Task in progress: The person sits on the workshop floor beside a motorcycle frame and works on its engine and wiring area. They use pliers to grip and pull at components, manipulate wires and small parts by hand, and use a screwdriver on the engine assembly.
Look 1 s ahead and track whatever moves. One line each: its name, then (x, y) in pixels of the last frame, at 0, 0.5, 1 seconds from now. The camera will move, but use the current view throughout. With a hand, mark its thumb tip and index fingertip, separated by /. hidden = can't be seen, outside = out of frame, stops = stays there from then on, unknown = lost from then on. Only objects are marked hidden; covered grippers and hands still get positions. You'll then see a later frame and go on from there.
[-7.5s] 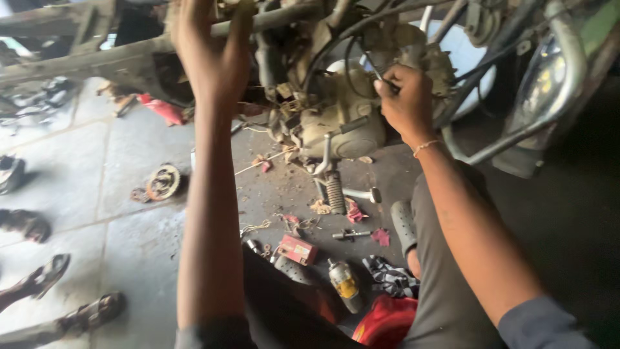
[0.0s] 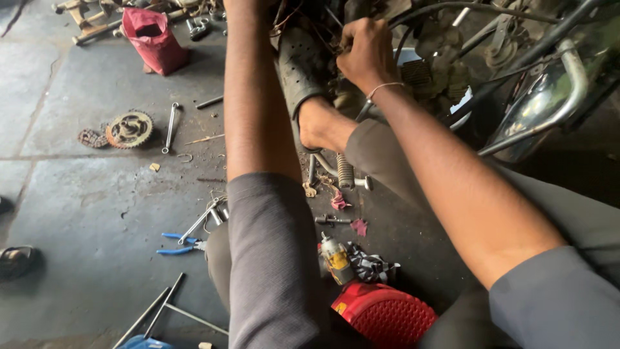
screwdriver with green handle: (341, 26) (380, 51) (398, 43)
right hand: (340, 37)/(338, 37) (394, 56)/(394, 66) (409, 37)/(413, 40)

